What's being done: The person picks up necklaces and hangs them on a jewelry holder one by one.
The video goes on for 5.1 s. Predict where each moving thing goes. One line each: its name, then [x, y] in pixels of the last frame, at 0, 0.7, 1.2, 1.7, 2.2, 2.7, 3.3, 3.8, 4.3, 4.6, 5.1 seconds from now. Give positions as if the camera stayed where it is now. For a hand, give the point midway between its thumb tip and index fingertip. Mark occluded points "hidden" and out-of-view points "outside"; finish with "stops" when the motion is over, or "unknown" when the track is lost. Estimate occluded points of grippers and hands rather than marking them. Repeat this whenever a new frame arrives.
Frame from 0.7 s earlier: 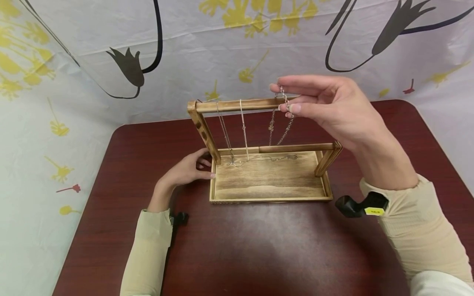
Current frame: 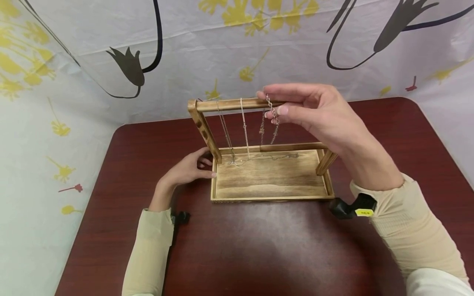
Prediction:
right hand: [276, 101] [279, 110] [281, 115] [287, 121] [294, 124] [305, 128] [312, 133] [317, 143] [318, 153] [314, 159] [304, 167]

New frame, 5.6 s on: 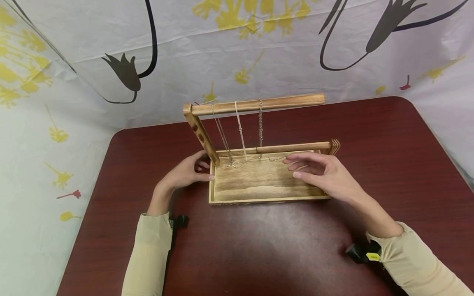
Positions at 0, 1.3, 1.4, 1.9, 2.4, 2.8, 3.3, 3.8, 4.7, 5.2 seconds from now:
right hand: [294, 166] [282, 160] [282, 160] [280, 159] [279, 159] [278, 160] [277, 161] [275, 163] stops

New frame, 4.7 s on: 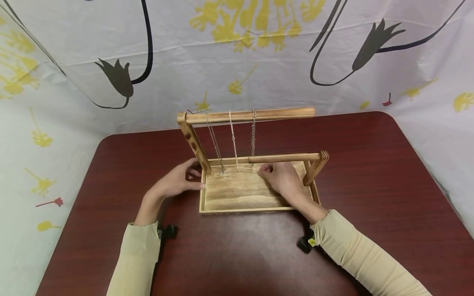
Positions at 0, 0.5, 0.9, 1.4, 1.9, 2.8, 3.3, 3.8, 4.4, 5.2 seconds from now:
thin chain necklace with pendant: [250, 171] [250, 173] [251, 173] [253, 174] [254, 175] [261, 178] [262, 179] [269, 181] [276, 183] [296, 173]
right hand: [264, 173] [264, 173] [264, 173] [266, 172] [267, 171] [268, 175] [270, 178] [274, 178] [283, 176] [308, 164]

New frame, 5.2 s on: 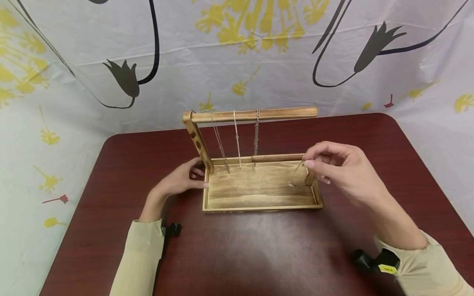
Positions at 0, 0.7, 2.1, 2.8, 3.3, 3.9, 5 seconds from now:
thin chain necklace with pendant: [299, 171] [321, 165] [351, 145] [341, 133] [330, 129] [317, 129] [295, 131]
right hand: [310, 163] [335, 152] [369, 127] [361, 117] [347, 112] [331, 109] [305, 117]

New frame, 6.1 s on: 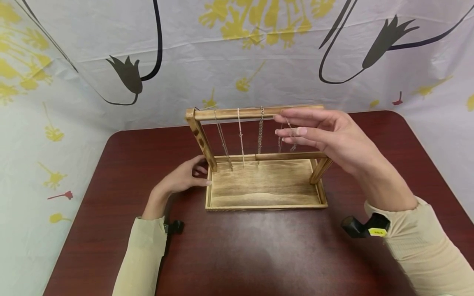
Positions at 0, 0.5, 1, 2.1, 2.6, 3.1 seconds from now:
right hand: [294, 122] [294, 128] [300, 132] [315, 136] [324, 142] unknown

